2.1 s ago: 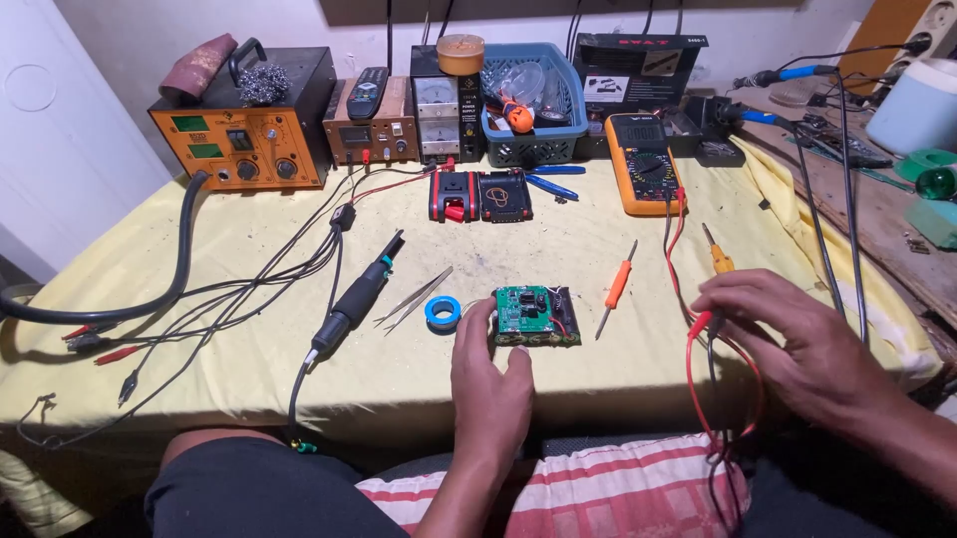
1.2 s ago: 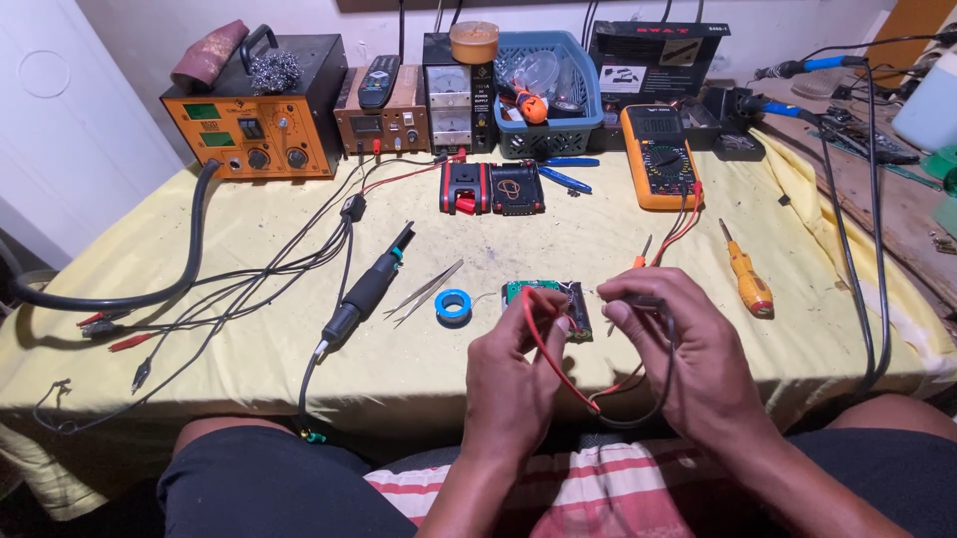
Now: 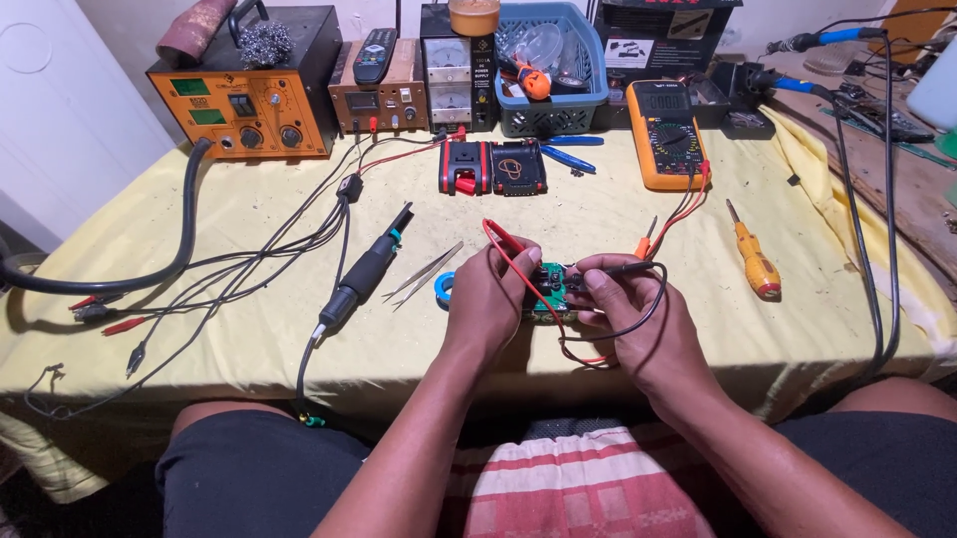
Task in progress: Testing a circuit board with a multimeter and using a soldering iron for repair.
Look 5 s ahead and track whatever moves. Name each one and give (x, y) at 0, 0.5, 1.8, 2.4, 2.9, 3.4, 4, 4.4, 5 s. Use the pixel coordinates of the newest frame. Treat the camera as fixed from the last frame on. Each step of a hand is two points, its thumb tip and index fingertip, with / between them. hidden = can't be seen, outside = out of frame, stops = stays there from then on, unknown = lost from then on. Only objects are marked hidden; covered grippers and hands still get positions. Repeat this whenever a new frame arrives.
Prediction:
red multimeter probe: (511, 245) (513, 247) (515, 246) (515, 245) (515, 245) (515, 245) (514, 245) (506, 245) (512, 266)
left hand: (536, 252)/(540, 254) (538, 256)/(540, 252) (539, 256)/(546, 250) (539, 252)/(545, 248) (539, 252)/(545, 248) (538, 252)/(544, 248) (538, 252)/(545, 247) (535, 252)/(539, 245) (542, 271)/(541, 262)
right hand: (587, 269)/(577, 263) (579, 274)/(568, 265) (570, 279)/(558, 272) (571, 278)/(559, 271) (569, 281)/(558, 271) (571, 279)/(557, 272) (571, 280)/(557, 271) (584, 274)/(568, 266) (584, 263)/(572, 255)

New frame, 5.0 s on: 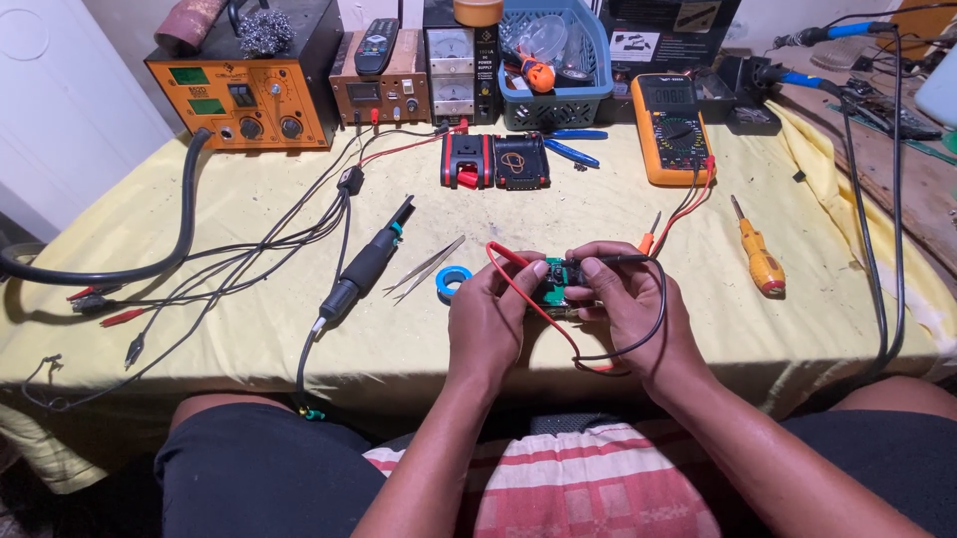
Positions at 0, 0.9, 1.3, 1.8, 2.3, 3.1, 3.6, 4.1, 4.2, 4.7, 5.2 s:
red multimeter probe: (514, 260) (518, 261) (519, 260) (520, 265) (521, 271) (521, 275) (498, 264) (477, 251) stops
black multimeter probe: (607, 260) (598, 261) (598, 261) (598, 261) (599, 236) (579, 227) (597, 217) (603, 264) (602, 266) (627, 243) (589, 235)
left hand: (545, 266)/(544, 257) (542, 264)/(547, 255) (543, 265)/(547, 257) (544, 264)/(546, 254) (545, 272)/(548, 261) (545, 272)/(546, 261) (526, 261)/(532, 251) (501, 243)/(510, 234) (501, 244)/(510, 234) (503, 247)/(515, 248) (504, 256)/(517, 267)
right hand: (587, 258)/(575, 250) (574, 261)/(563, 252) (575, 262)/(564, 254) (576, 263)/(565, 252) (575, 235)/(568, 226) (560, 225)/(553, 225) (585, 203)/(572, 212) (568, 294)/(581, 254) (574, 284)/(580, 254) (608, 240)/(597, 223) (570, 218)/(557, 247)

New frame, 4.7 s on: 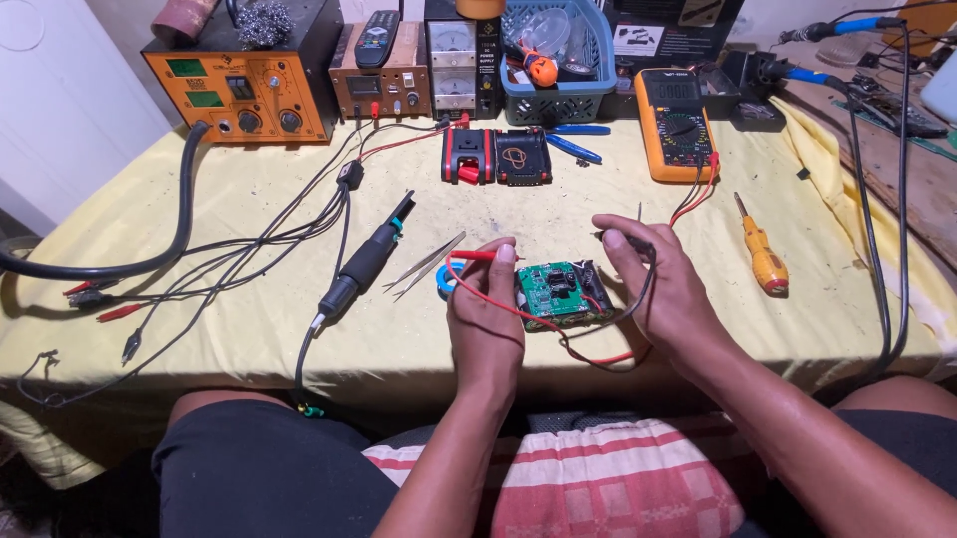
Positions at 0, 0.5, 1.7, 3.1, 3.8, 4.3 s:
black multimeter probe: (628, 241) (590, 232) stops
left hand: (503, 244)/(515, 245) (504, 253)/(517, 264) stops
right hand: (609, 237)/(598, 219) (571, 215)/(557, 244) (564, 220)/(554, 249) stops

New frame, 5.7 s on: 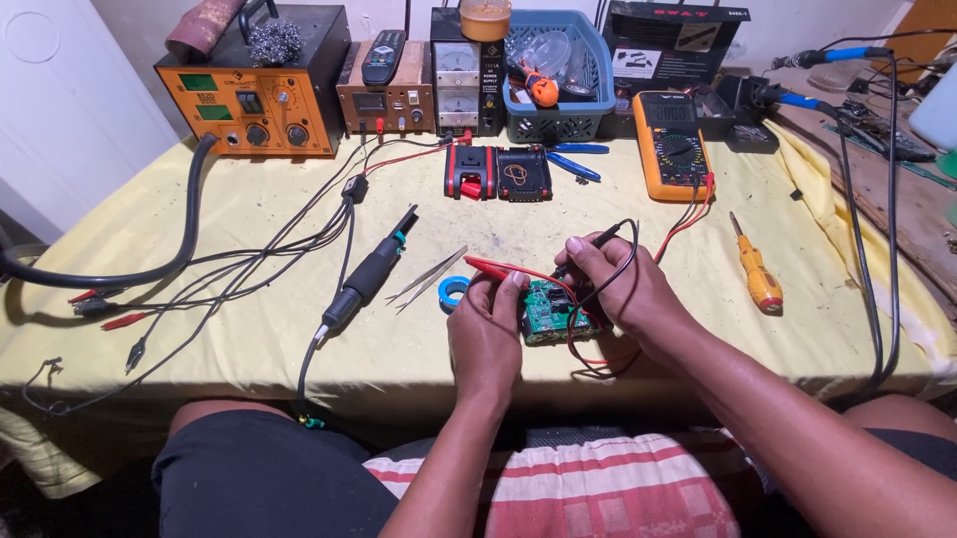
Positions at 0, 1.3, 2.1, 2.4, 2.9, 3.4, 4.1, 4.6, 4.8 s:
red multimeter probe: (495, 271) (495, 271) (525, 258) stops
black multimeter probe: (592, 247) (591, 250) (643, 266) (654, 274) (643, 277) stops
left hand: (517, 273)/(519, 276) (518, 273)/(518, 276) (558, 262)/(566, 274) stops
right hand: (565, 238)/(555, 266) (563, 239)/(554, 265) (642, 235)/(610, 261) (651, 245)/(618, 266) (639, 255)/(604, 273) (621, 261)/(595, 273) stops

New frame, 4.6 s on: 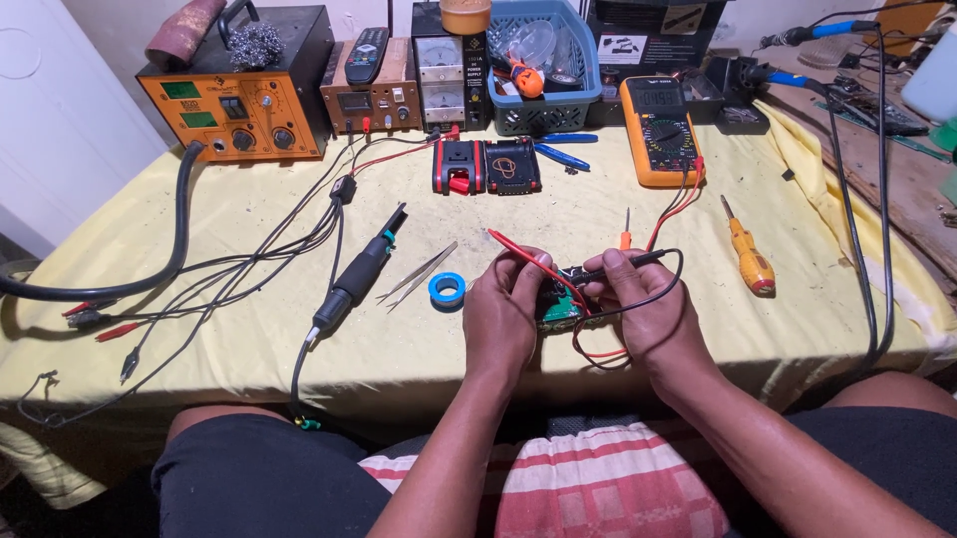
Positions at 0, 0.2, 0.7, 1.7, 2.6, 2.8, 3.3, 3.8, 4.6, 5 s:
red multimeter probe: (517, 250) (516, 250) (512, 256) (517, 256) (517, 255) (517, 255) (513, 256) (475, 278) (477, 296) (477, 295)
black multimeter probe: (619, 267) (624, 265) (617, 265) (619, 259) (620, 259) (620, 259) (621, 260) (668, 273) (617, 291) (618, 290)
left hand: (543, 256)/(553, 265) (544, 255)/(551, 262) (541, 256)/(548, 264) (543, 262)/(548, 263) (545, 261)/(550, 264) (545, 262)/(552, 266) (541, 260)/(550, 266) (505, 273)/(511, 267) (486, 284)/(509, 295) (487, 282)/(510, 299)
right hand: (607, 250)/(583, 266) (610, 247)/(585, 263) (608, 246)/(584, 262) (608, 242)/(587, 260) (607, 242)/(586, 260) (606, 243)/(585, 261) (607, 242)/(585, 262) (651, 264)/(636, 245) (603, 319)/(593, 301) (603, 317)/(593, 299)

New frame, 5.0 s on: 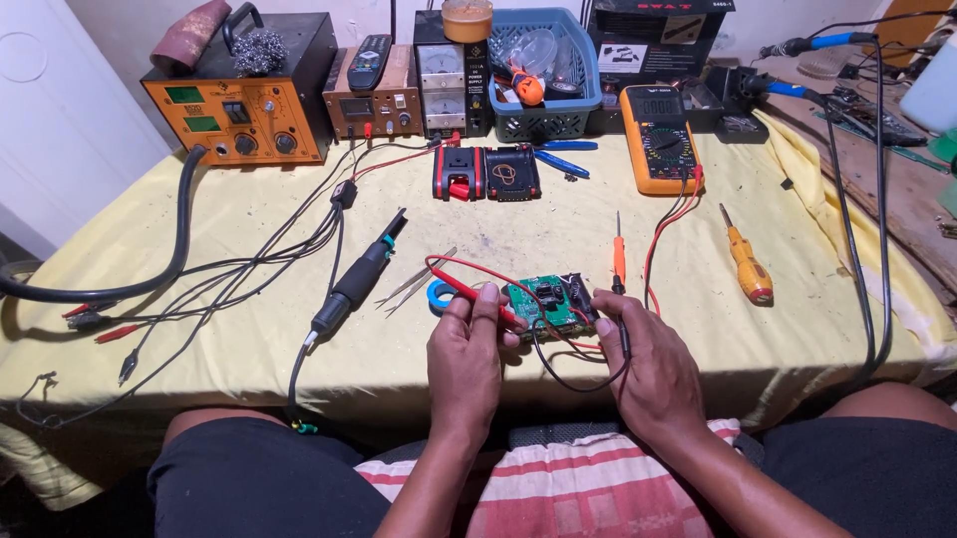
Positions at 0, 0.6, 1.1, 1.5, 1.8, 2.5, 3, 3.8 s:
green circuit board with battery pack: (552, 305) (552, 305) (552, 305) (556, 306) (557, 307) (568, 320) (568, 321) (543, 289)
red multimeter probe: (478, 299) (493, 274) (649, 316) (681, 314) stops
black multimeter probe: (619, 296) (648, 281) (677, 275) (706, 287) stops
left hand: (488, 287)/(511, 304) (514, 289)/(526, 318) (622, 308)/(617, 319) (558, 337)/(510, 275) (556, 345)/(521, 276) (569, 364)/(541, 281) (557, 359)/(544, 286) (528, 322)/(523, 261)
right hand: (604, 322)/(594, 304) (625, 306)/(615, 288) (679, 261)/(655, 273) (700, 260)/(680, 275) (705, 268)/(681, 281) stops

